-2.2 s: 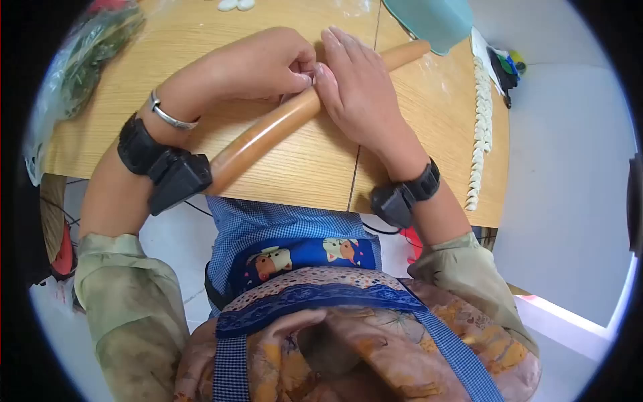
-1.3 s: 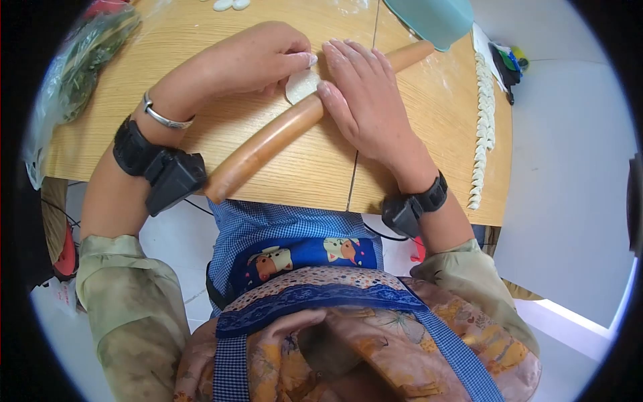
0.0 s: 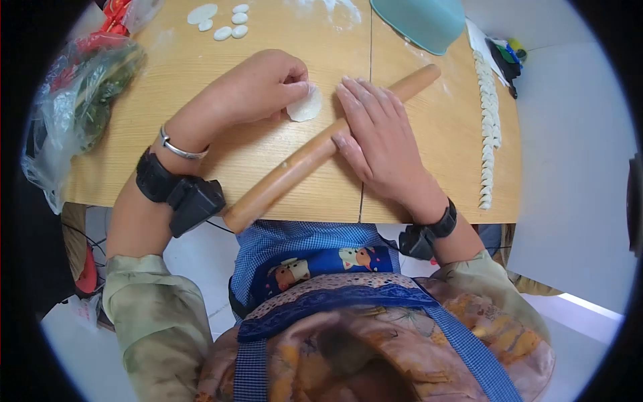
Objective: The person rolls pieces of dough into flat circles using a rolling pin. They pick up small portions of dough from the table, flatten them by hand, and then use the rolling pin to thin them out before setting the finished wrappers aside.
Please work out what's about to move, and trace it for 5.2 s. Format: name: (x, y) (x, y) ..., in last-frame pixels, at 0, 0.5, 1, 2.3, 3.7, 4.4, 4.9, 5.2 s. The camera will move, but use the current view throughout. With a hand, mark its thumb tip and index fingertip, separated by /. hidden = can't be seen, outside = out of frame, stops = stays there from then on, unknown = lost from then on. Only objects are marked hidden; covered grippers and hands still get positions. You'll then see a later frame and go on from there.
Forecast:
wooden rolling pin: (333, 138) (316, 117) (335, 137) (334, 138) (335, 141) (315, 115) (335, 138) (327, 131)
flat round dough wrapper: (303, 103) (296, 102) (313, 119) (299, 119) (312, 115) (309, 116) (307, 116) (304, 119)
left hand: (309, 90)/(298, 98) (302, 79)/(292, 80) (310, 108)/(303, 102) (305, 101)/(299, 97) (305, 109)/(301, 103) (301, 93)/(296, 90) (307, 106)/(307, 97) (307, 106)/(303, 107)
right hand: (335, 135)/(344, 92) (306, 89)/(311, 51) (338, 134)/(349, 86) (340, 135)/(345, 89) (341, 149)/(350, 98) (301, 91)/(308, 56) (341, 148)/(349, 94) (327, 132)/(336, 83)

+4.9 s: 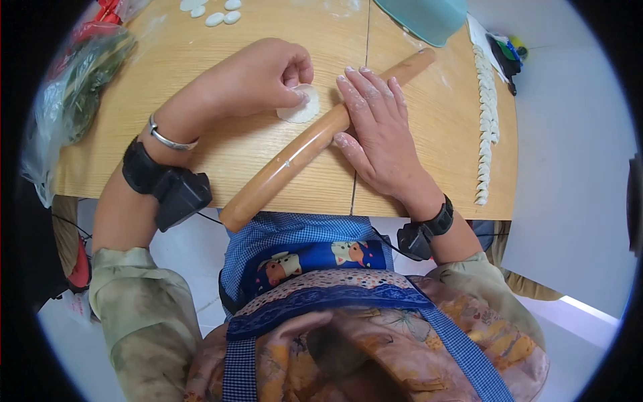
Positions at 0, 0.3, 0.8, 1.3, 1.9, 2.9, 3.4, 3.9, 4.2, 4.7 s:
wooden rolling pin: (328, 127) (318, 119) (317, 119) (321, 123) (320, 123) (326, 123) (337, 119) (351, 115) stops
flat round dough wrapper: (298, 104) (296, 106) (296, 106) (295, 106) (296, 107) (297, 109) (287, 82) (199, 15) outside (192, 3)
left hand: (299, 93)/(299, 84) (298, 93)/(294, 94) (296, 89)/(291, 89) (295, 94)/(286, 92) (292, 94)/(282, 92) (298, 91)/(286, 97) (290, 79)/(288, 76) (208, 3)/outside outside (202, 8)/(199, 4)
right hand: (334, 137)/(344, 81) (319, 120)/(329, 70) (327, 114)/(331, 67) (331, 129)/(338, 77) (327, 133)/(338, 76) (329, 142)/(341, 82) (332, 135)/(340, 93) (335, 140)/(338, 107) unknown

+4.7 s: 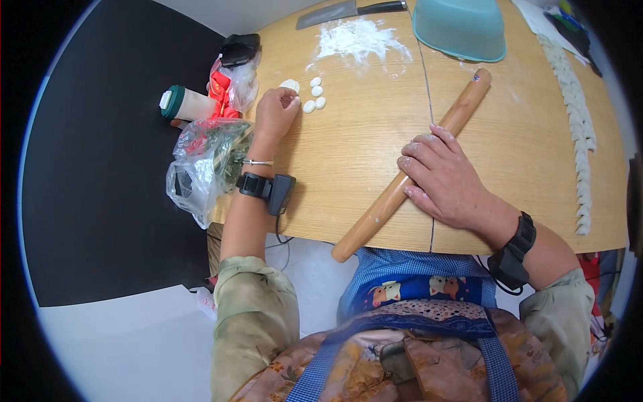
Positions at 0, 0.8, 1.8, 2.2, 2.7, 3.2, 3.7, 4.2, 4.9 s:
wooden rolling pin: (420, 166) (422, 168) (407, 174) (392, 163) (394, 170) (398, 174) (385, 161) (401, 173) (386, 164)
small round dough piece: (296, 102) hidden (381, 161) (376, 158) (377, 163) (375, 164) (375, 164) (376, 164) hidden
left hand: (296, 98)/(293, 95) (309, 91)/(312, 84) (378, 157)/(373, 153) (379, 155)/(373, 153) (373, 155)/(373, 153) (373, 157)/(369, 151) (375, 146)/(370, 150) (374, 164)/(378, 151) (375, 142)/(373, 148)
right hand: (408, 190)/(405, 165) (407, 191)/(405, 166) (407, 189)/(403, 157) (389, 158)/(382, 127) (395, 167)/(390, 130) (401, 179)/(398, 134) (377, 145)/(374, 112) (405, 177)/(405, 132) (377, 148)/(378, 115)

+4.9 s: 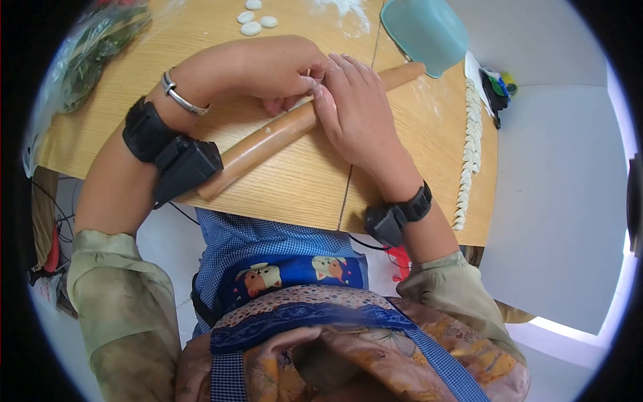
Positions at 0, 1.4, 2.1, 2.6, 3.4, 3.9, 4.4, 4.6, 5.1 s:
wooden rolling pin: (309, 117) (315, 123) (326, 135) (312, 111) (311, 112) (325, 136) (314, 115) (321, 131) (319, 133)
left hand: (310, 86)/(303, 93) (304, 95)/(297, 95) (307, 107)/(302, 101) (318, 83)/(296, 99) (320, 85)/(297, 100) (302, 104)/(299, 100) (319, 89)/(300, 99) (303, 104)/(302, 96) (312, 92)/(302, 97)
right hand: (311, 94)/(327, 60) (314, 119)/(336, 75) (328, 151)/(353, 98) (305, 109)/(329, 64) (302, 117)/(328, 66) (323, 161)/(351, 101) (304, 126)/(329, 70) (317, 155)/(344, 94) (315, 147)/(341, 88)

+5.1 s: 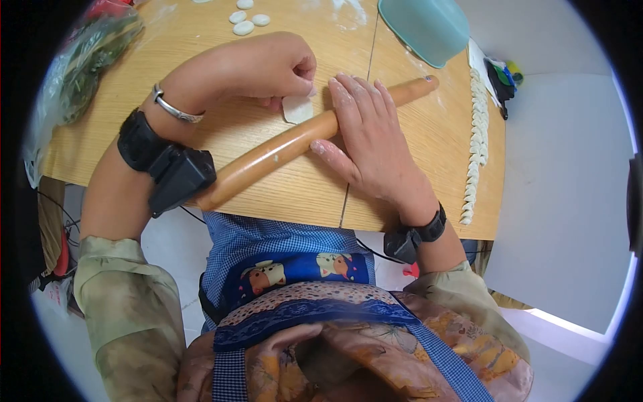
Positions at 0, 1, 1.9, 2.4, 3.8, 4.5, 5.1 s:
wooden rolling pin: (316, 130) (317, 126) (321, 128) (313, 117) (327, 133) (325, 131) (311, 111)
left hand: (308, 88)/(298, 94) (317, 83)/(296, 94) (320, 85)/(298, 99) (307, 98)/(297, 94) (310, 97)/(297, 100) (305, 105)/(301, 93) (317, 83)/(293, 92)
right hand: (313, 144)/(338, 83) (311, 137)/(337, 80) (313, 145)/(339, 85) (305, 126)/(331, 68) (322, 149)/(348, 92) (322, 151)/(347, 90) (304, 110)/(327, 57)

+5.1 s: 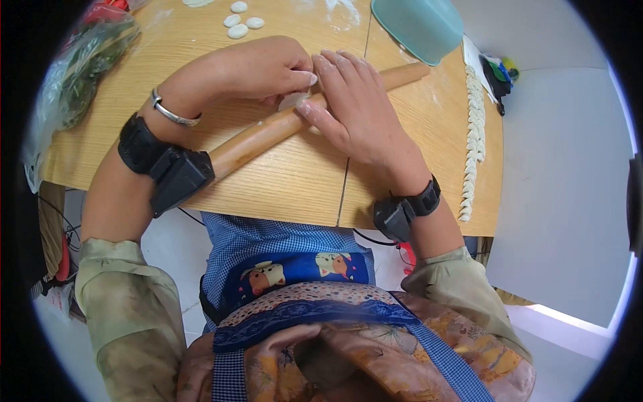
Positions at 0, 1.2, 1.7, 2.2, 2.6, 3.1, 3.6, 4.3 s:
wooden rolling pin: (305, 112) (310, 119) (322, 135) (311, 121) (325, 137) (304, 111) (324, 137) (301, 108)
small round dough piece: (293, 103) (290, 111) (294, 118) (287, 115) (298, 119) (286, 104) (295, 111) (283, 100)
left hand: (311, 84)/(288, 94) (303, 100)/(296, 94) (301, 98)/(290, 101) (299, 106)/(292, 100) (298, 107)/(294, 104) (309, 85)/(288, 95) (296, 99)/(297, 94) (308, 77)/(286, 92)
right hand: (299, 111)/(320, 58) (304, 118)/(324, 66) (317, 150)/(341, 92) (302, 122)/(323, 69) (322, 159)/(344, 101) (292, 105)/(314, 54) (322, 157)/(344, 100) (290, 95)/(310, 53)

